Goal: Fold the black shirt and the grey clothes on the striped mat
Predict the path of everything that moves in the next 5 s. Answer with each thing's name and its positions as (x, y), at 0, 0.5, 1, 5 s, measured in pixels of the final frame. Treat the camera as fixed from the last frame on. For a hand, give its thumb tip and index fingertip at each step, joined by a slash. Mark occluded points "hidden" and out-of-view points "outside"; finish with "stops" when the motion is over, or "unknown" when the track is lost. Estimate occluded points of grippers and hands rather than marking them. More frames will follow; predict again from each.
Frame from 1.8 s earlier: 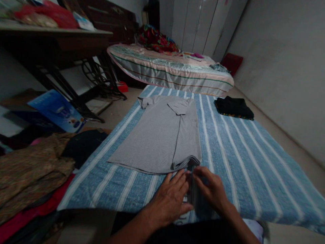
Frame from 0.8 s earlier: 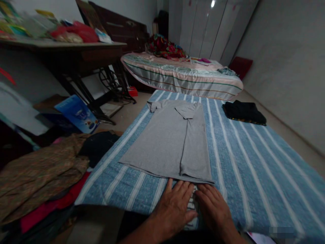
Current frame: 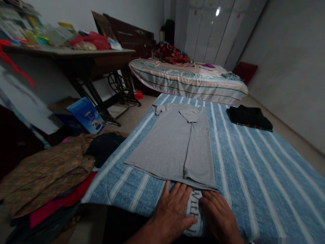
left hand: (197, 221)/(194, 188) (177, 214)/(178, 188) (171, 199)/(173, 194) unknown
right hand: (209, 208)/(201, 202) (221, 216)/(213, 208) (223, 212)/(216, 204) unknown

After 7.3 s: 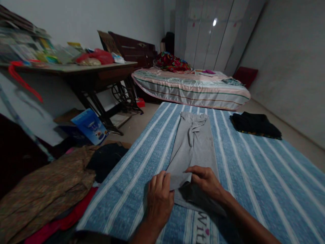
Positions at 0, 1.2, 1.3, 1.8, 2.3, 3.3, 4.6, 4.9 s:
left hand: (165, 189)/(170, 175) (156, 191)/(163, 182) (156, 190)/(162, 182) (157, 191)/(163, 182) (158, 191)/(163, 182) (159, 191)/(163, 181) (193, 187)/(201, 181) (194, 190)/(202, 186)
right hand: (190, 177)/(184, 177) (195, 191)/(188, 192) (195, 191)/(188, 192) (196, 191)/(189, 190) (199, 203)/(197, 203) (202, 199)/(197, 201) (216, 196)/(208, 188) (228, 203)/(219, 188)

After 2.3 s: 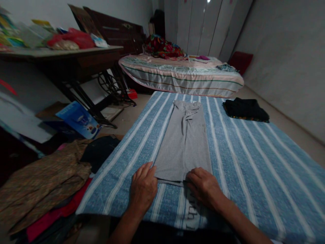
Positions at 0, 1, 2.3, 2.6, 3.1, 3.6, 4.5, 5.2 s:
left hand: (152, 176)/(157, 167) (153, 175)/(157, 166) (184, 169)/(191, 163) (185, 172)/(193, 168) (183, 177)/(190, 175) (182, 179)/(190, 177) (182, 181)/(184, 172) (179, 183)/(183, 185)
right hand: (190, 183)/(188, 183) (193, 179)/(188, 181) (206, 175)/(199, 169) (216, 180)/(209, 168) (217, 186)/(208, 172) (218, 187)/(211, 175) (209, 191)/(202, 182) (192, 197)/(184, 189)

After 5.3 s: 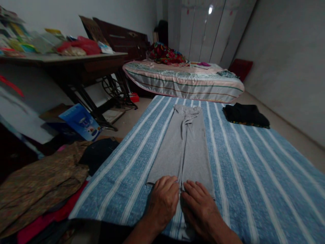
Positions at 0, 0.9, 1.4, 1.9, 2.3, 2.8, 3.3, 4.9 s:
grey t-shirt: (184, 142) (184, 142) (184, 142) (184, 142) (184, 142) (184, 142) (184, 142) (182, 134)
left hand: (176, 190)/(180, 190) (163, 185)/(167, 181) (159, 190)/(162, 182) (179, 164)/(178, 154) (178, 166)/(179, 154) (179, 166)/(179, 154) (182, 168)/(179, 154) (171, 145)/(173, 141)
right hand: (188, 205)/(180, 196) (179, 202)/(175, 192) (179, 204)/(175, 193) (178, 204)/(175, 193) (175, 203)/(174, 193) (180, 205)/(177, 188) (191, 197)/(189, 181) (188, 116)/(186, 115)

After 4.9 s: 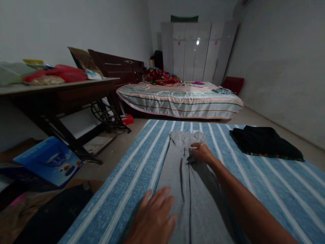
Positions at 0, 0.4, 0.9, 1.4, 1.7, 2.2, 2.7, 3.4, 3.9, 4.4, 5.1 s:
grey t-shirt: (188, 186) (189, 180) (189, 177) (190, 179) (189, 182) (188, 181) (188, 181) (188, 181) (184, 175) (188, 175) (192, 174)
left hand: (172, 218)/(174, 203) (179, 170)/(180, 162) (184, 174)/(183, 162) (187, 178)/(185, 163) (189, 178)/(185, 164) (187, 182)/(182, 164) (187, 190)/(180, 168) (181, 155)/(182, 153) (182, 158)/(183, 153) (184, 164)/(182, 152) (181, 157)/(180, 150)
right hand: (192, 151)/(190, 147) (193, 150)/(193, 152) (198, 151)/(199, 151) (199, 151)/(199, 153) (190, 160)/(188, 160) (184, 169)/(185, 170) (182, 171)/(184, 171) (183, 169)/(183, 171) (173, 135)/(174, 137) unknown

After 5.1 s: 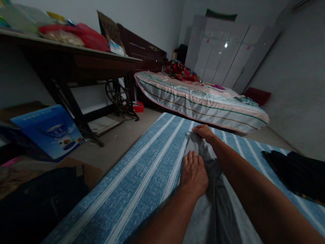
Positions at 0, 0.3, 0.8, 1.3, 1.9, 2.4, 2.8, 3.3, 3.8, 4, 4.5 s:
grey t-shirt: (213, 197) (212, 198) (213, 200) (213, 201) (213, 201) (213, 201) (212, 197) (204, 187) (203, 186) (206, 186) (207, 187)
left hand: (202, 168)/(200, 157) (202, 168)/(200, 157) (204, 168)/(199, 158) (203, 168)/(200, 158) (203, 168)/(199, 158) (203, 168)/(200, 158) (204, 165)/(199, 157) (203, 164)/(199, 154) (205, 161)/(199, 153) (210, 159)/(208, 156) (216, 167)/(216, 164)
right hand: (191, 130)/(192, 132) (190, 129)/(191, 131) (188, 130)/(191, 132) (190, 127)/(191, 127) (191, 133)/(190, 131) (194, 131)/(194, 130) (221, 150)/(219, 150) (223, 156)/(226, 157) stops

